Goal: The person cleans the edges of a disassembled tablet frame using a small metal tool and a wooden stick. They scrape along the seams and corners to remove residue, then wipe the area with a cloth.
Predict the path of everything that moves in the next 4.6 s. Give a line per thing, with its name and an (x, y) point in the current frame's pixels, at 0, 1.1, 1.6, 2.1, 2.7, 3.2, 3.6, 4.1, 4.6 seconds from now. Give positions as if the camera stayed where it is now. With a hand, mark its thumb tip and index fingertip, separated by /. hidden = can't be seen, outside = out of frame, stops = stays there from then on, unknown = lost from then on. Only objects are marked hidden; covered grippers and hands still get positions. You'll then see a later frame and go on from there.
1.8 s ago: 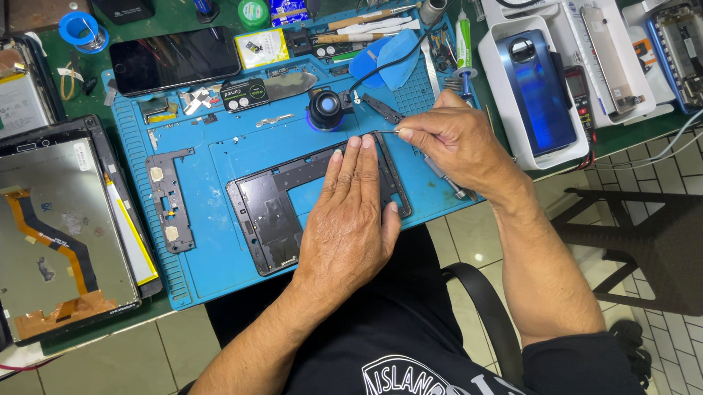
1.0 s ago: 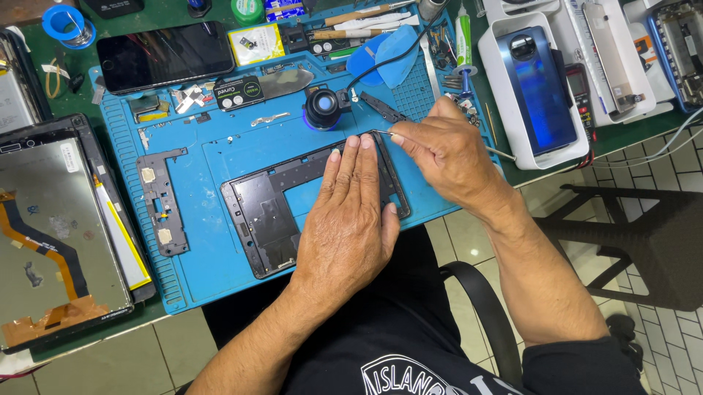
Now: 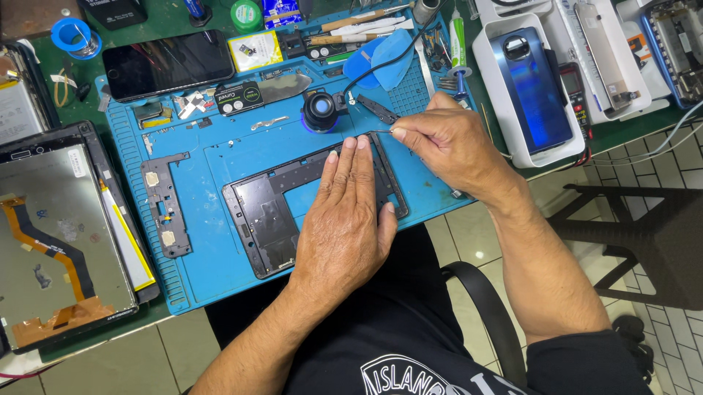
right hand: (395, 134)/(392, 137) (392, 137)/(387, 132) (392, 137)/(385, 128) (402, 130)/(401, 134) (392, 141)/(400, 157) (386, 140)/(397, 163) (389, 146)/(398, 165) (389, 149)/(389, 161) (392, 144)/(393, 162)

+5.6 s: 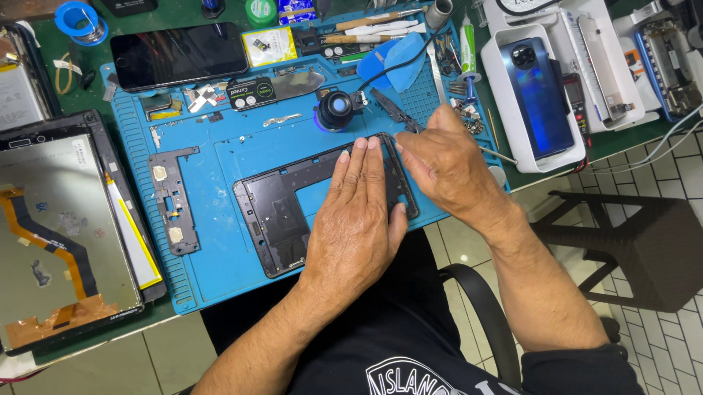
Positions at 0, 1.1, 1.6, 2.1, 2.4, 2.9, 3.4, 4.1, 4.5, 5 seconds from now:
right hand: (401, 143)/(396, 142) (404, 138)/(399, 139) (407, 138)/(402, 147) (402, 140)/(397, 138) (400, 141)/(394, 134) (399, 140)/(391, 128) (401, 145)/(395, 135) (399, 137)/(395, 132) stops

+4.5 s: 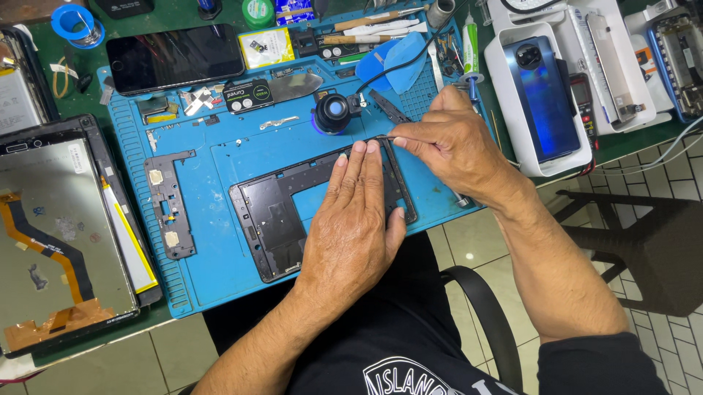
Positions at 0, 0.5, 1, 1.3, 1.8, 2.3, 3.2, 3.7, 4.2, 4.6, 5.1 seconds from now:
small metal scraping tool: (387, 137) (391, 137) (388, 137) (390, 136) (387, 136) (404, 149) (394, 149) (438, 220) (417, 166) (446, 216) (454, 239)
right hand: (396, 140)/(388, 133) (400, 142)/(390, 131) (396, 140)/(389, 132) (401, 140)/(393, 130) (395, 140)/(388, 131) (413, 148)/(407, 151) (401, 150)/(394, 143) (425, 201)/(417, 195) (404, 153)/(400, 149) (428, 197)/(421, 194) (437, 219)/(426, 216)

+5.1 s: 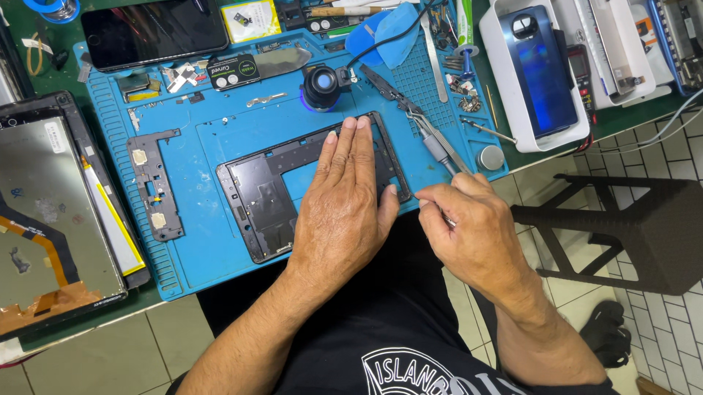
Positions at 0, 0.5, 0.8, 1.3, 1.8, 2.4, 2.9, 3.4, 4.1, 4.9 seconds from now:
small metal scraping tool: (446, 217) (455, 214) (447, 200) (421, 155) (406, 174) stops
wooden-handled brush: (347, 11) (347, 11) (347, 11) (347, 11) (347, 11) (347, 11) (347, 11) (327, 10) outside (403, 92)
left hand: (391, 185)/(367, 123) (391, 186)/(369, 124) (367, 185)/(369, 121) (382, 193)/(382, 161) (396, 230)/(368, 236) (395, 327)/(412, 266) (270, 293)/(228, 219) (264, 287)/(225, 213) (314, 271)/(281, 199) (365, 215)/(314, 155)
right hand: (428, 197)/(417, 195) (440, 202)/(432, 199) (439, 188)/(432, 168) (417, 160)/(422, 152) (427, 162)/(429, 150) (442, 232)/(344, 179) (383, 35)/(374, 25) (342, 11)/(354, 5) outside (386, 95)/(391, 96)

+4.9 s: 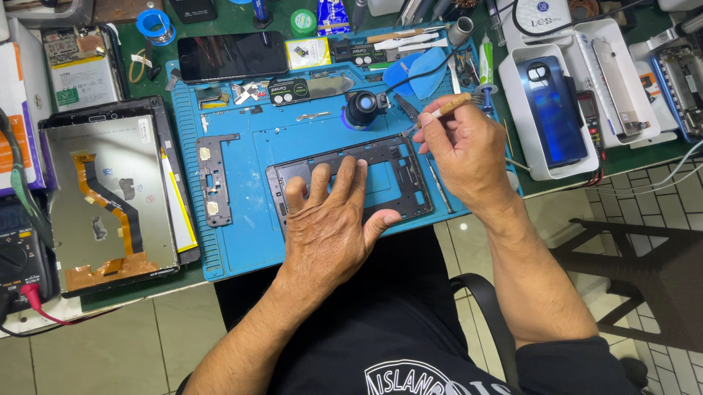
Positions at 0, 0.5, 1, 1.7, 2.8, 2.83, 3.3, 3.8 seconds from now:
wooden-handled brush: (437, 114) (444, 110) (457, 102) (408, 141) (439, 120) (437, 122) (451, 113) (433, 114)
right hand: (423, 116)/(427, 117) (434, 107)/(435, 110) (447, 108)/(443, 113) (417, 135)/(402, 133) (438, 124)/(448, 127) (435, 126)/(447, 129) (439, 115)/(424, 118) (419, 111)/(416, 128)

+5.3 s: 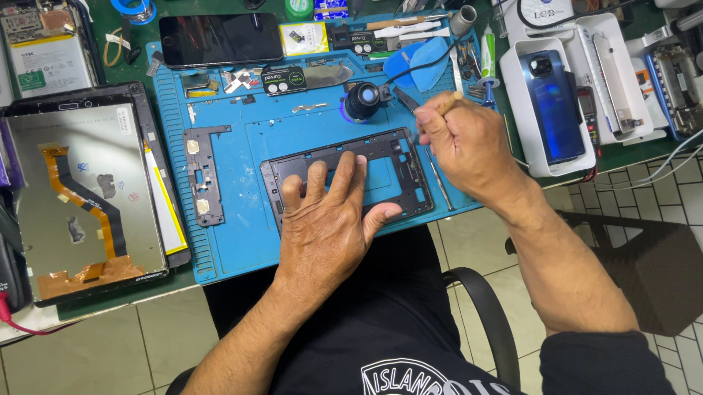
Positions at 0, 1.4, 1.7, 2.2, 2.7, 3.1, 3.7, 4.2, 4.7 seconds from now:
wooden-handled brush: (439, 112) (444, 127) (464, 179) (486, 178) (471, 190) (467, 186) (457, 192) (454, 198) (482, 187)
right hand: (425, 112)/(429, 136) (432, 126)/(430, 141) (448, 179)/(446, 192) (480, 167)/(461, 185) (461, 186)/(449, 198) (455, 184)/(448, 195) (447, 185)/(434, 202) (446, 192)/(434, 207) (471, 180)/(456, 188)

